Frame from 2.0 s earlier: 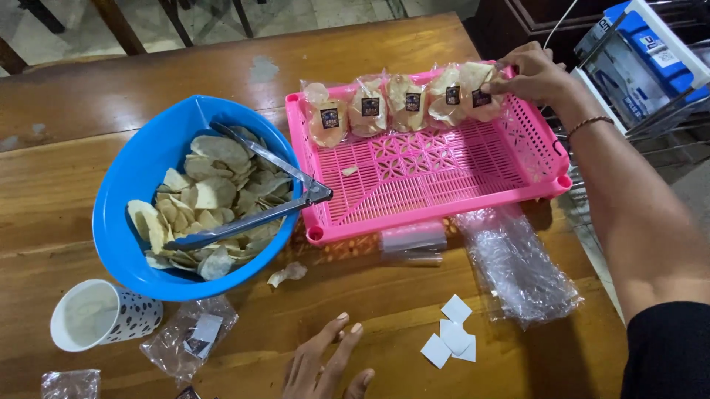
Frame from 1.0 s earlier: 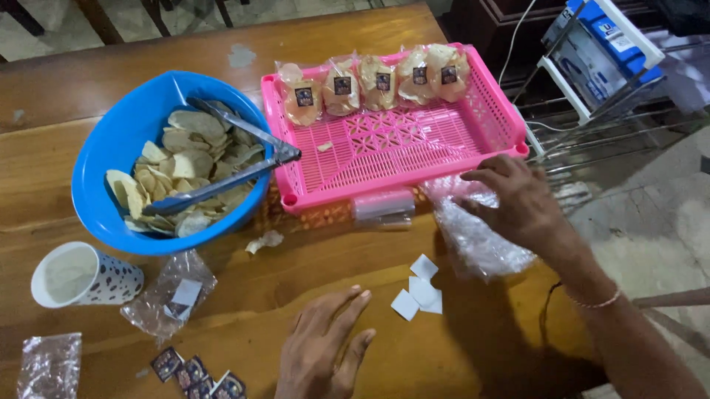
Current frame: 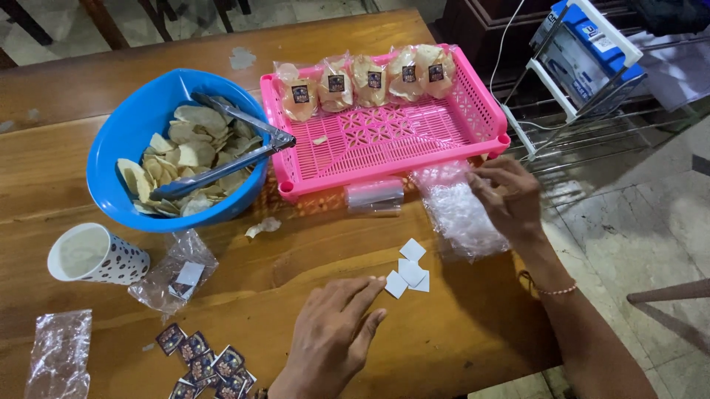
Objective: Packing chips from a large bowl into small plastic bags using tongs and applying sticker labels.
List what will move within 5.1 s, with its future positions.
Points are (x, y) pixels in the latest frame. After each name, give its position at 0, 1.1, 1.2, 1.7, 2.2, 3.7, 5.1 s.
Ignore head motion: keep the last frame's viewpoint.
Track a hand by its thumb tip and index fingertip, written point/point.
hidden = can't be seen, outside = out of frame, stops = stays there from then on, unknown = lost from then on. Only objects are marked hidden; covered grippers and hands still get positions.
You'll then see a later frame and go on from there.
small clear plastic bag: (461, 211) (365, 214) (363, 215) (341, 228) (314, 198) (305, 188) (307, 212)
left hand: (382, 312)/(382, 282) (331, 206)/(343, 199) (327, 206)/(337, 201) (320, 203)/(326, 198) (298, 167)/(290, 140) (313, 172)/(295, 181) (316, 177)/(310, 190)
right hand: (471, 175)/(474, 174) (400, 222)/(391, 221) (398, 223)/(389, 225) (354, 201)/(343, 189) (314, 143)/(320, 156) (332, 132)/(323, 140) (339, 162)/(326, 142)

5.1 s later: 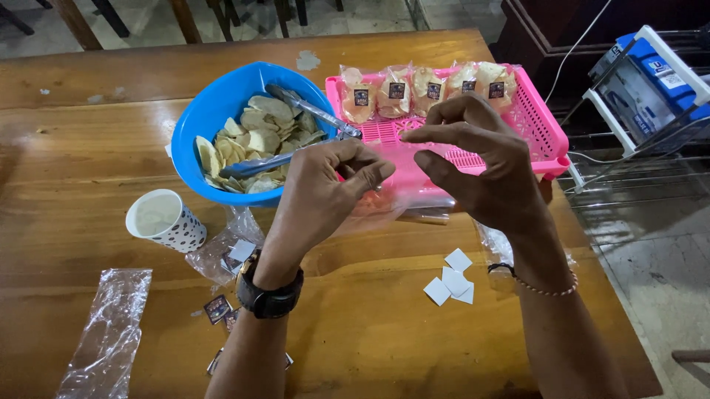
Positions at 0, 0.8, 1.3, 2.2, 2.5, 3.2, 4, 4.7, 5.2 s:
small clear plastic bag: (379, 199) (381, 203) (385, 197) (403, 173) (410, 167) (405, 165) (405, 185) (418, 180) (400, 240)
left hand: (394, 167)/(385, 179) (401, 170)/(384, 190) (397, 175)/(381, 190) (396, 197)/(383, 208) (381, 195)/(378, 205) (372, 175)/(371, 184) (371, 195)/(377, 181) (378, 202)/(374, 150) (389, 254)/(399, 232)
right hand: (416, 156)/(408, 135) (401, 172)/(398, 158) (397, 183)/(398, 167) (427, 175)/(427, 175) (450, 155)/(453, 148) (473, 147)/(474, 137) (458, 166)/(451, 151) (460, 131)/(449, 141) (416, 241)/(402, 229)

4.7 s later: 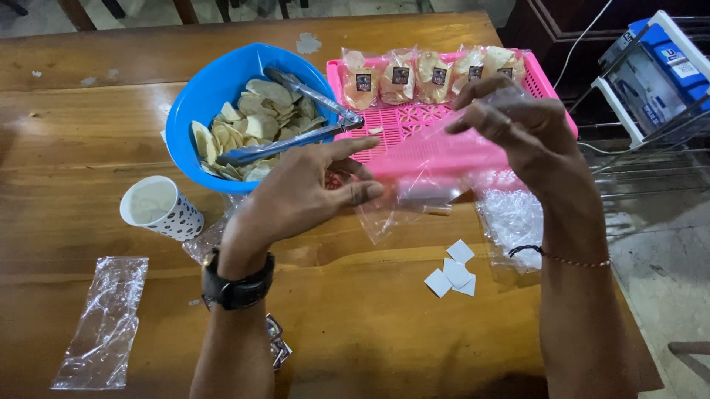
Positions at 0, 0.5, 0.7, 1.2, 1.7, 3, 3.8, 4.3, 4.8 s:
small clear plastic bag: (424, 168) (404, 230) (392, 234) (391, 251) (403, 245) (409, 231) (409, 233) (411, 240) (403, 240)
left hand: (382, 192)/(378, 137) (393, 245)/(403, 223) (378, 236)/(384, 226) (341, 275)/(411, 234) (376, 273)/(391, 254) (369, 266)/(377, 230) (346, 281)/(379, 220) (396, 310)/(419, 277) (397, 293)/(419, 232)
right hand: (470, 117)/(458, 128) (421, 232)/(406, 220) (426, 245)/(414, 230) (426, 276)/(414, 267) (427, 274)/(423, 260) (436, 243)/(418, 207) (459, 246)/(440, 235) (427, 276)/(411, 265) (431, 274)/(410, 253)

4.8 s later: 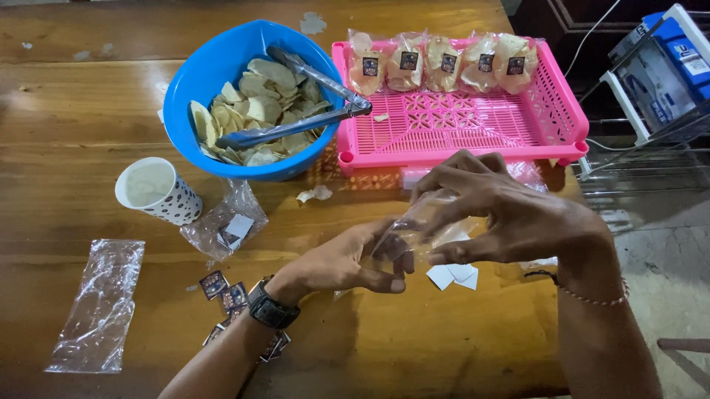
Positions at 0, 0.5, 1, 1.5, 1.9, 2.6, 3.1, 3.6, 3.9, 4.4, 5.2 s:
small clear plastic bag: (410, 233) (406, 239) (406, 236) (416, 237) (419, 228) (420, 221) (422, 221) (424, 227) (410, 232) (399, 234) (407, 231)
left hand: (403, 287)/(425, 224) (402, 283)/(424, 227) (406, 271)/(417, 221) (400, 297)/(418, 285) (398, 271)/(408, 262) (393, 260)/(403, 224) (398, 277)/(404, 228) (414, 264)/(435, 208) (403, 258)/(432, 242) (396, 262)/(434, 233) (393, 256)/(425, 235)
right hand: (439, 268)/(417, 246) (427, 272)/(412, 265) (421, 265)/(420, 264) (439, 261)/(429, 254) (444, 249)/(441, 244) (459, 240)/(450, 232) (450, 222)/(445, 219) (446, 244)/(423, 198) (439, 258)/(432, 256) (440, 251)/(447, 255) (448, 233)/(410, 212)

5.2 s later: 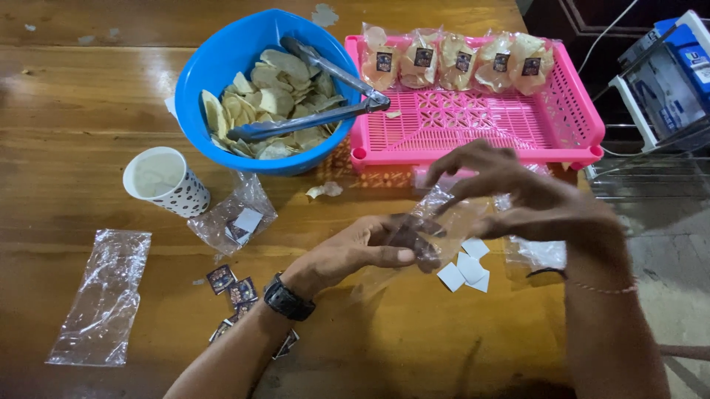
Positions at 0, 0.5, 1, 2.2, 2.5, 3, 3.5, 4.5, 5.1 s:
small clear plastic bag: (427, 231) (400, 202) (390, 194) (380, 188) (367, 184) (384, 201) (409, 204) (408, 225) (408, 195)
metal tongs: (322, 99) (312, 98) (313, 86) (347, 69) (426, 57) (583, 138) (534, 173) (500, 181) (550, 142)
round pale chip: hidden hidden hidden (281, 66) (323, 56) (444, 152) (415, 206) (388, 243) (391, 223)
left hand: (414, 256)/(442, 235) (382, 239)/(399, 235) (380, 227)/(404, 211) (369, 212)/(396, 193) (356, 209)/(374, 206) (370, 219)/(397, 199) (392, 231)/(406, 226) (397, 280)/(426, 235) (397, 251)/(400, 242)
right hand: (472, 234)/(430, 211) (309, 134)/(330, 46) (320, 122)/(337, 70) (378, 88)/(375, 74) (460, 86)/(449, 61) (625, 155)/(592, 110) (574, 186)/(535, 165) (592, 191)/(516, 164) (594, 184)/(557, 104)

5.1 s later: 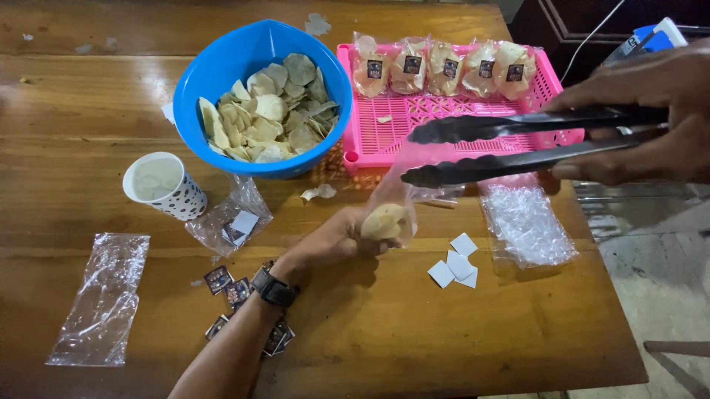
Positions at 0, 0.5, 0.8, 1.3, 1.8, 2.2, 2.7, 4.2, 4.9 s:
small clear plastic bag: (399, 196) (428, 210) (421, 198) (403, 181) (404, 211) (407, 225) (404, 222) (397, 188) (410, 144)
metal tongs: (527, 144) (557, 154) (537, 141) (504, 120) (449, 170) (427, 179) (421, 171) (431, 191) (384, 204)
left hand: (390, 249)/(393, 241) (392, 244)/(391, 249) (396, 241)/(389, 246) (400, 238)/(394, 247) (401, 243)/(393, 253) (390, 233)/(386, 246) (397, 236)/(401, 240) (387, 234)/(377, 248) (342, 235)/(378, 188)
right hand: (568, 182)/(534, 110) (588, 175)/(539, 156) unknown

